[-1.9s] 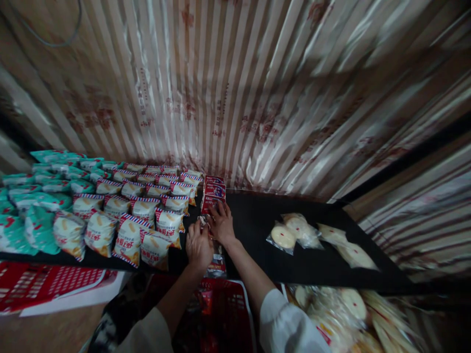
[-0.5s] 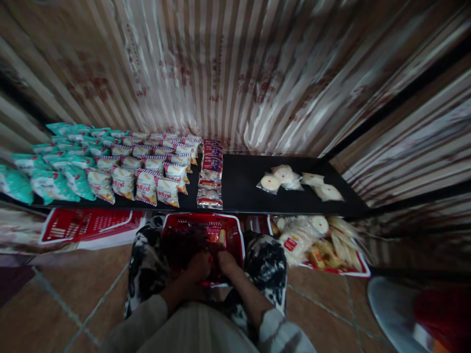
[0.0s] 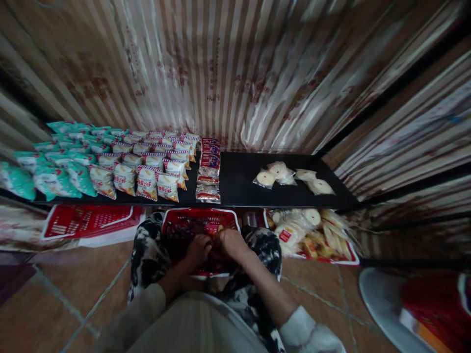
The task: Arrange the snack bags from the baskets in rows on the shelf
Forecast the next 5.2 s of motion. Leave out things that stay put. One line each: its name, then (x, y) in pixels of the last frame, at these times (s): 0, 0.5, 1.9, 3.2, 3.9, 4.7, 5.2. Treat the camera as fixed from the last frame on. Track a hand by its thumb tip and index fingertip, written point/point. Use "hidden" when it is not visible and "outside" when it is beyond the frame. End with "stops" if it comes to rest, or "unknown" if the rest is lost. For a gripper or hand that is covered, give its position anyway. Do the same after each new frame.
red and silver snack packet: hidden (221, 218) (211, 171) (208, 168) (211, 170) stops
left hand: (208, 247)/(213, 243) (210, 228)/(211, 230) (203, 191)/(206, 185) (203, 191)/(206, 186) (206, 171)/(204, 167) (190, 227)/(198, 225) (191, 230)/(196, 227)
right hand: (218, 244)/(217, 244) (231, 213)/(237, 197) unknown

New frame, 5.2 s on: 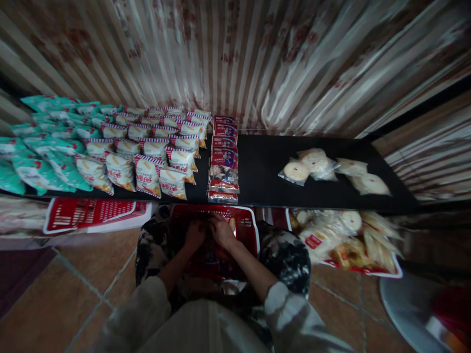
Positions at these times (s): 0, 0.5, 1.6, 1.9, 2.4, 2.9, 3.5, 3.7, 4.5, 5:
red and silver snack packet: hidden hidden (238, 224) (249, 213) (251, 193) (226, 172) stops
left hand: (200, 229)/(206, 225) (198, 229)/(202, 225) (227, 243)/(223, 245) (238, 233)/(237, 237) (235, 214)/(233, 196) (215, 191)/(219, 184) (215, 193)/(217, 185) (215, 193)/(216, 184) (219, 194)/(220, 183) (214, 200)/(218, 192)
right hand: (212, 224)/(206, 221) (207, 224)/(201, 221) (251, 238)/(246, 233) (256, 234)/(259, 217) (258, 207)/(262, 194) (235, 181)/(235, 172) (231, 182)/(230, 173) (230, 180)/(230, 171) (218, 170)/(219, 162) (234, 173)/(231, 169)

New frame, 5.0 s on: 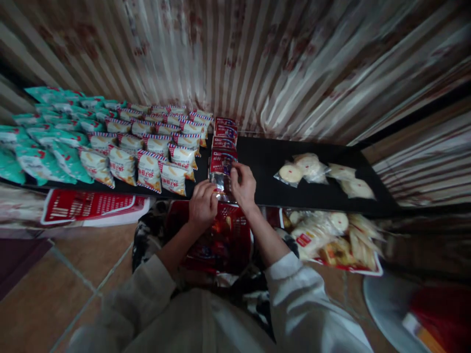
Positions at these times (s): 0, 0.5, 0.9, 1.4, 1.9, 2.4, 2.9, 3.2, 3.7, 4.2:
red and silver snack packet: hidden hidden hidden hidden hidden (241, 193) (238, 154) (228, 146) stops
left hand: (214, 196)/(218, 190) (204, 239)/(205, 233) (191, 227)/(192, 218) (192, 222)/(195, 220) (210, 227)/(211, 228) (238, 213)/(247, 193) (236, 186)/(238, 170) (232, 177)/(231, 163) (228, 179)/(230, 167) (227, 178)/(229, 168)
right hand: (233, 172)/(231, 168) (215, 237)/(209, 233) (203, 229)/(197, 219) (205, 226)/(199, 222) (213, 234)/(209, 234) (251, 214)/(244, 211) (246, 159)/(243, 159) (235, 151)/(236, 149) (234, 152)/(233, 146) (227, 154)/(229, 148)

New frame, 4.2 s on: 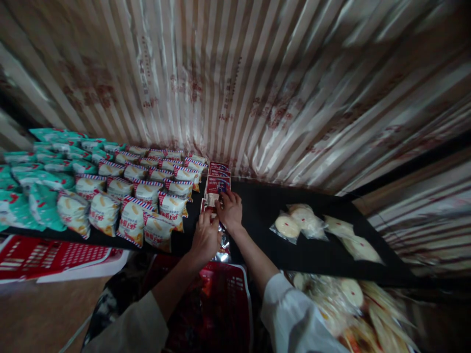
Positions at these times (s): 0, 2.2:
left hand: (217, 231)/(220, 219) (179, 289)/(183, 286)

